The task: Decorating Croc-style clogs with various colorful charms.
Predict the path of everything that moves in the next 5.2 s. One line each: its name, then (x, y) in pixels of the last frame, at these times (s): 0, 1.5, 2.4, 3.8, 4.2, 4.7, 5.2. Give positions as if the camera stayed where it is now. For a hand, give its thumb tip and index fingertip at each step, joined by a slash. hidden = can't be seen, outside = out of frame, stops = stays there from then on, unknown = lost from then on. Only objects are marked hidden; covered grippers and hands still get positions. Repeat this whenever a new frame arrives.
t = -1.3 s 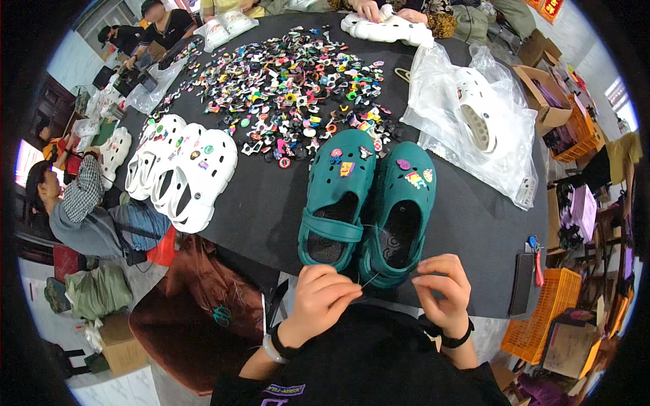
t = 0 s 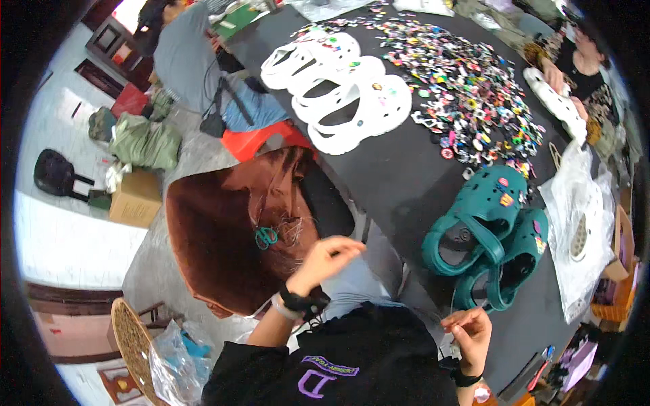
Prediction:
teal-handled scissors: (264, 234) (247, 244) (215, 215) (422, 308) (418, 304) (359, 281) (271, 242)
thin clear string: (453, 302) hidden (458, 297) (426, 307) (424, 305) (455, 316) (506, 323)
left hand: (353, 255)/(359, 250) (254, 238)/(248, 244) (226, 216)/(212, 208) (403, 320)/(411, 317) (406, 314)/(410, 313) (358, 290)/(364, 283) (279, 242)/(275, 247)
right hand: (452, 328)/(460, 324) (446, 318)/(450, 316) (456, 320)/(465, 317) (460, 353)/(462, 343) (454, 352)/(457, 343) (469, 330)/(448, 338) (508, 339)/(498, 341)

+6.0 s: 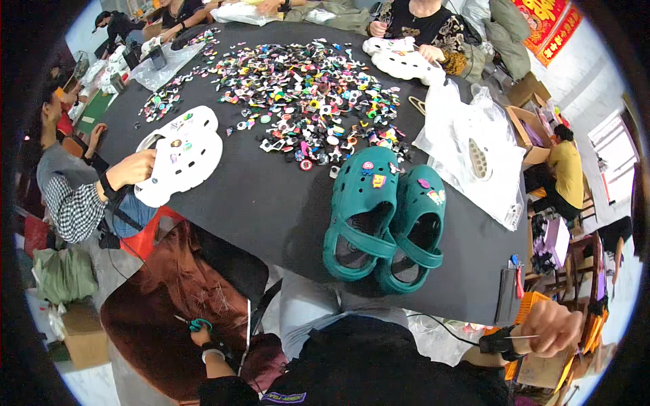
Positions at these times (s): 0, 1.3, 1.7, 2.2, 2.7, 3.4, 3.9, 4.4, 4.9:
teal clog with yellow cartoon charm: (361, 211) (361, 211) (361, 211) (361, 211) (361, 211) (361, 212) (340, 261) (367, 254) (364, 256)
teal clog with rainbow charm: (414, 228) (414, 228) (414, 228) (414, 228) (414, 228) (418, 224) (406, 256) (422, 240) (418, 240)
teal-handled scissors: (196, 324) (185, 329) (194, 323) (207, 313) (230, 305) stops
thin clear string: (520, 337) (216, 298) (214, 296) hidden hidden hidden hidden hidden hidden
left hand: (203, 326)/(196, 328) (195, 328)/(195, 332) (206, 325)/(201, 329) (198, 308)/(187, 308) (317, 270)/(306, 227) (342, 231)/(333, 195) (326, 291)/(304, 253) (363, 311)/(342, 260) (316, 281)/(321, 261)
right hand: (561, 342)/(558, 344) (220, 305)/(225, 313) (283, 294)/(277, 292) (392, 335)/(372, 322) (436, 276)/(435, 259) (428, 264)/(427, 255) (444, 298)/(436, 295) (457, 265)/(448, 266) (489, 257)/(487, 244)

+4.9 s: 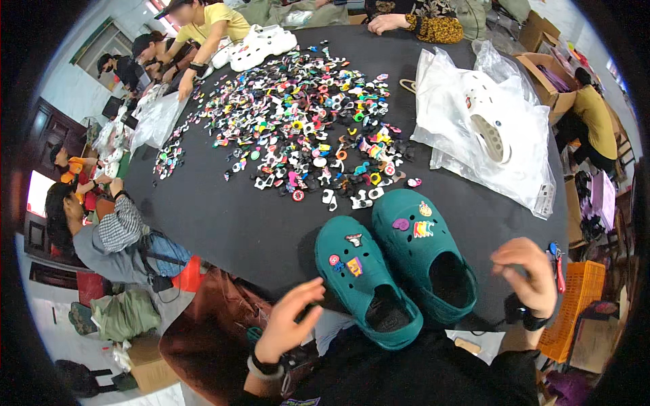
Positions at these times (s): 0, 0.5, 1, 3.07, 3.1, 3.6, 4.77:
magenta charm: hidden (296, 188) (296, 188) (292, 187) (292, 191) (266, 206) (270, 205)
left hand: (319, 311)/(322, 292) (290, 192)/(289, 179) (276, 179)/(281, 182) (288, 198)/(287, 193) (286, 200)/(284, 196) (262, 212)/(261, 206) (259, 175)/(261, 164)
right hand: (503, 275)/(498, 261) (476, 180)/(463, 173) (454, 184)/(444, 182) stops

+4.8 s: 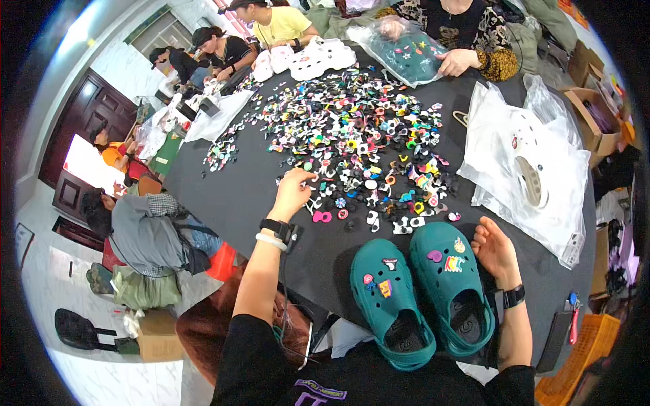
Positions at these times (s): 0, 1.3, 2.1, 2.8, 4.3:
red oblong charm: hidden (332, 193) (331, 191) (379, 299) (374, 304)
left hand: (309, 186)/(312, 175) (328, 204)/(326, 197) (332, 202)/(327, 193) (376, 311)/(373, 303) (367, 311)/(368, 305)
right hand: (490, 221)/(483, 220) (490, 220)/(483, 219) (490, 220)/(482, 217) (494, 219)/(486, 216) (385, 325)/(387, 328)

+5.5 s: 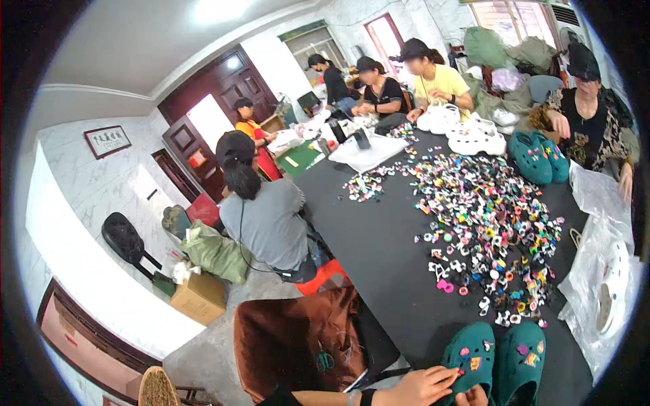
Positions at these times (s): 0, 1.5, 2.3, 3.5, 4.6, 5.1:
teal clog with yellow cartoon charm: (468, 363) (467, 375) (468, 375) (469, 375) (477, 394) (477, 394)
red race car charm: hidden hidden hidden (454, 328) (544, 363) (539, 366)
left hand: (447, 393)/(452, 383) (438, 384)/(448, 374) (429, 257)/(435, 244) (453, 333)/(459, 320) (534, 365)/(546, 361) (529, 366)/(536, 359)
right hand: (458, 395)/(460, 393) (453, 402)/(459, 379) (452, 401)/(457, 381) outside/(469, 405) (545, 386)/(555, 368) (537, 373)/(541, 364)

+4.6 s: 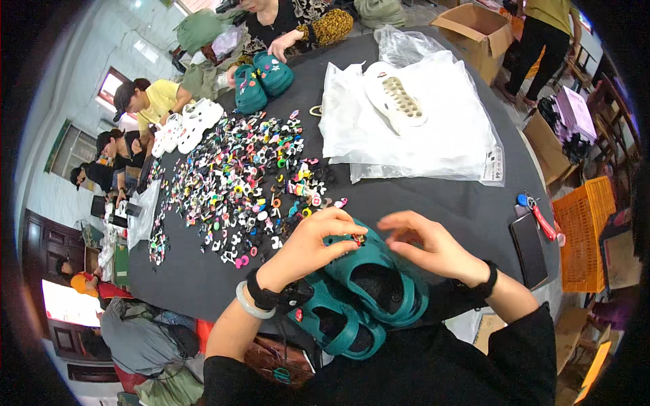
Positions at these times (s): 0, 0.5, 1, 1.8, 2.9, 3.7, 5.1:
teal clog with yellow cartoon charm: (330, 318) (330, 318) (330, 318) (330, 318) (330, 318) (288, 291) (212, 315)
teal clog with rainbow charm: (374, 276) (374, 276) (374, 276) (374, 277) (359, 269) (349, 281) (256, 319)
red oblong charm: (298, 315) (298, 315) (298, 315) (298, 315) (298, 315) (290, 291) (209, 313)
red race car charm: (359, 240) (363, 243) (361, 243) hidden (360, 245) (355, 266) (245, 324)
left hand: (354, 249)/(364, 234) (356, 250)/(356, 239) (354, 250)/(354, 240) (356, 278)/(354, 243) (283, 327)/(273, 295) (360, 329)/(342, 295) (233, 343)/(234, 338)
right hand: (396, 248)/(385, 226) (374, 246)/(367, 238) (373, 247)/(367, 239) (371, 256)/(368, 244) (438, 270)/(437, 257) (401, 339)/(387, 314) (372, 350)/(349, 328)

